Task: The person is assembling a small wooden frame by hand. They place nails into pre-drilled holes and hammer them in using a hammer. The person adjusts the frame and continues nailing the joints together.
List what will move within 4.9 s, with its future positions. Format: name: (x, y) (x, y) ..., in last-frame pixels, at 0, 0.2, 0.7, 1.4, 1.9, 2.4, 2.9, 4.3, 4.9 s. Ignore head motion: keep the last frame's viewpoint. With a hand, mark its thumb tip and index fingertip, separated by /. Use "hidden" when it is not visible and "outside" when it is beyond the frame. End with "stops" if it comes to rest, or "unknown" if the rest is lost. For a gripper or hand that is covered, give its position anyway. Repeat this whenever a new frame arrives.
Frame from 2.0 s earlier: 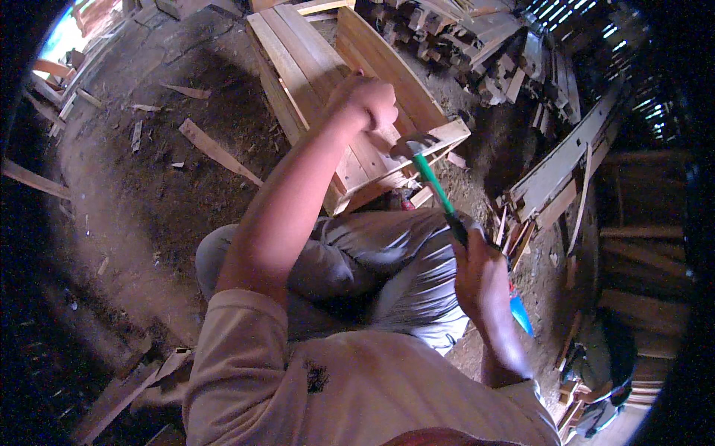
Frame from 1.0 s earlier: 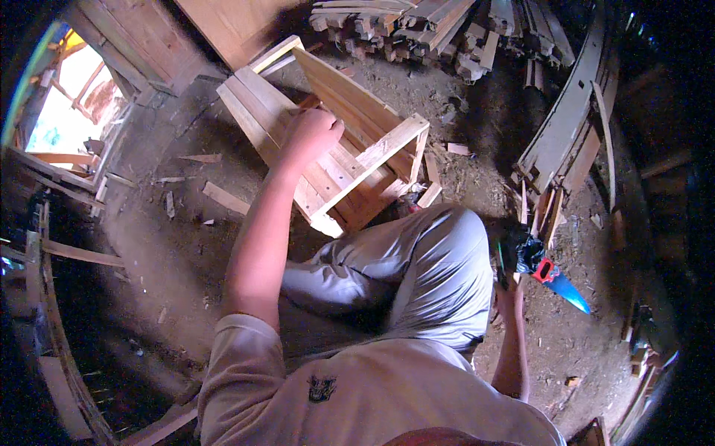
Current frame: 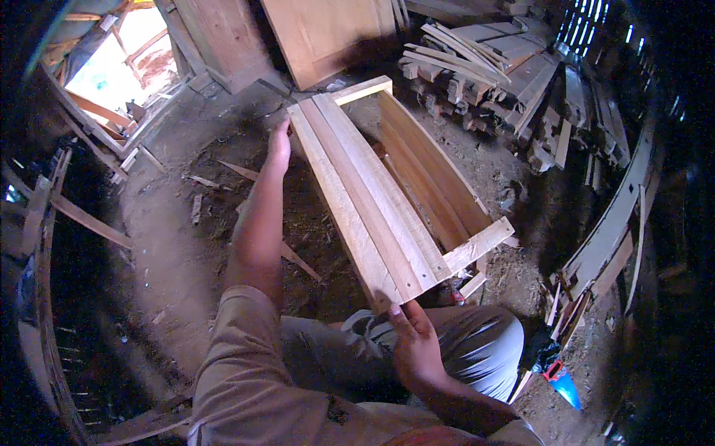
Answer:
wooden slatted frame: (391, 195) (398, 196) (390, 196) (302, 186) (319, 198) (335, 196) (377, 207) (365, 225) (377, 215)
left hand: (286, 115)/(293, 118) (289, 106)/(302, 108) (287, 107)/(300, 105) (169, 210)/(183, 197) (243, 290)/(255, 277) (384, 331)/(354, 308) (471, 303)/(438, 261) (350, 241)/(341, 237) (421, 277)/(423, 238)
right hand: (395, 308)/(392, 296) (407, 303)/(396, 298) (389, 301)/(391, 290) (414, 157)/(395, 156) (421, 124)/(407, 122) (494, 192)/(485, 188) (505, 378)/(512, 372) (542, 342)/(539, 342) (558, 349)/(560, 347)

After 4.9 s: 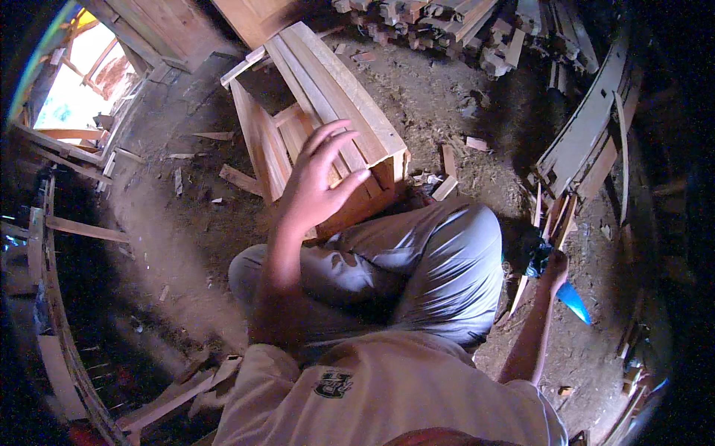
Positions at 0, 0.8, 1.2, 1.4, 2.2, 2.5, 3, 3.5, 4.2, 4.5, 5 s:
wooden slatted frame: (318, 128) (307, 122) (302, 122) (303, 122) (311, 125) (315, 121) (306, 131) (325, 137) (317, 128) (307, 125) (305, 128)
green-handled claw hammer: (506, 266) (506, 266) (506, 266) (506, 266) (506, 266) (506, 266) (506, 266) (506, 266) (512, 250) (534, 170) (395, 155)
left hand: (364, 170)/(356, 132) (347, 160)/(356, 122) (355, 143)/(358, 122) (369, 142)/(367, 131) (369, 143)/(367, 137) (371, 139)/(371, 134) (366, 141)/(364, 135) (354, 137)/(355, 122) (365, 142)/(364, 133) (371, 143)/(370, 134) (370, 142)/(373, 134)
right hand: (553, 254)/(555, 251) (384, 143)/(379, 127) (387, 146)/(378, 134) (395, 148)/(379, 131) (514, 268)/(518, 262) (506, 299)/(517, 297) (518, 302)/(526, 301) (511, 293)/(521, 294) (506, 273)/(507, 268) (532, 218)/(533, 205) (484, 207)/(479, 168)

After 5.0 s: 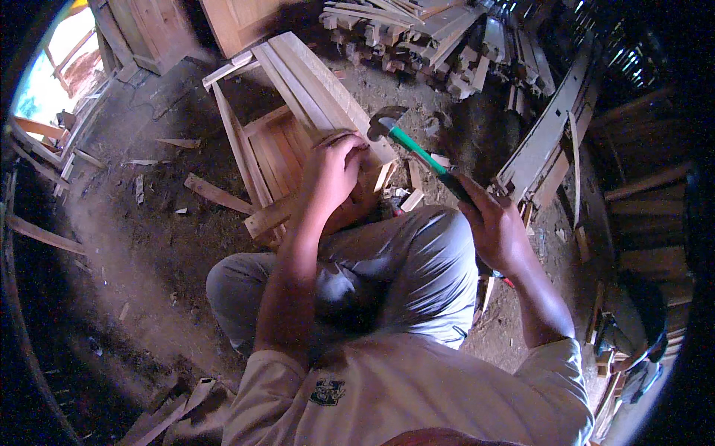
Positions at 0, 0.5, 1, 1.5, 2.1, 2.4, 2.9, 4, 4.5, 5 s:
green-handled claw hammer: (418, 153) (448, 132) (449, 135) (414, 165) (442, 133) (441, 135) (485, 116) (516, 151) (424, 164) (499, 118)
left hand: (358, 151)/(362, 144) (359, 152)/(360, 147) (362, 153)/(362, 148) (361, 154)/(363, 147) (353, 135)/(336, 126) (350, 138)/(331, 125) (352, 132)/(332, 124) (354, 130)/(334, 127) (355, 131)/(340, 128) (347, 128)/(347, 126)
right hand: (469, 206)/(465, 173) (477, 205)/(478, 174) (469, 209)/(470, 179) (461, 222)/(459, 192) (469, 212)/(471, 178) (477, 209)/(476, 175) (477, 212)/(486, 169) (472, 220)/(477, 184) (458, 223)/(453, 191) (480, 218)/(490, 182)

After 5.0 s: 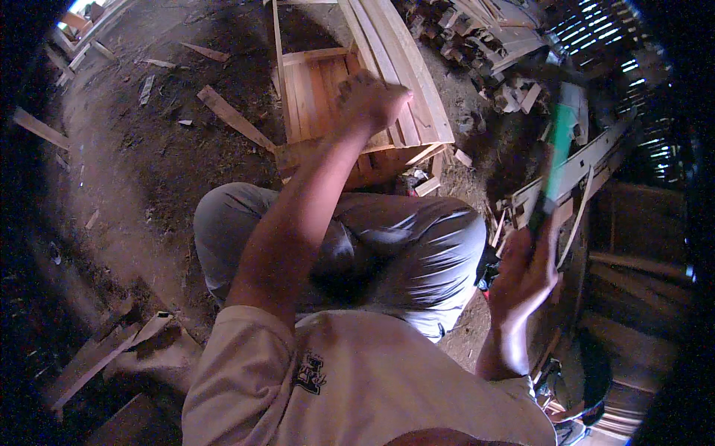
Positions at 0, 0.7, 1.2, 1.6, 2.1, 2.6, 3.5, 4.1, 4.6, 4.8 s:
green-handled claw hammer: (559, 151) (512, 145) (494, 175) (440, 268) (421, 307) hidden hidden hidden hidden hidden
left hand: (405, 92)/(403, 91) (401, 96)/(389, 91) (399, 92)/(392, 95) (364, 70)/(351, 64) (358, 74)/(350, 73) (373, 94)/(371, 96) (385, 100)/(385, 103) (385, 100)/(385, 101) (389, 99)/(382, 96) (378, 93)/(368, 61)
right hand: (517, 231)/(539, 203) (512, 225)/(524, 195) (500, 236)/(511, 216) (452, 290)/(454, 292) (481, 273)/(478, 274) (495, 279)/(497, 276) (421, 125)/(424, 115) (418, 129)/(418, 118) stops

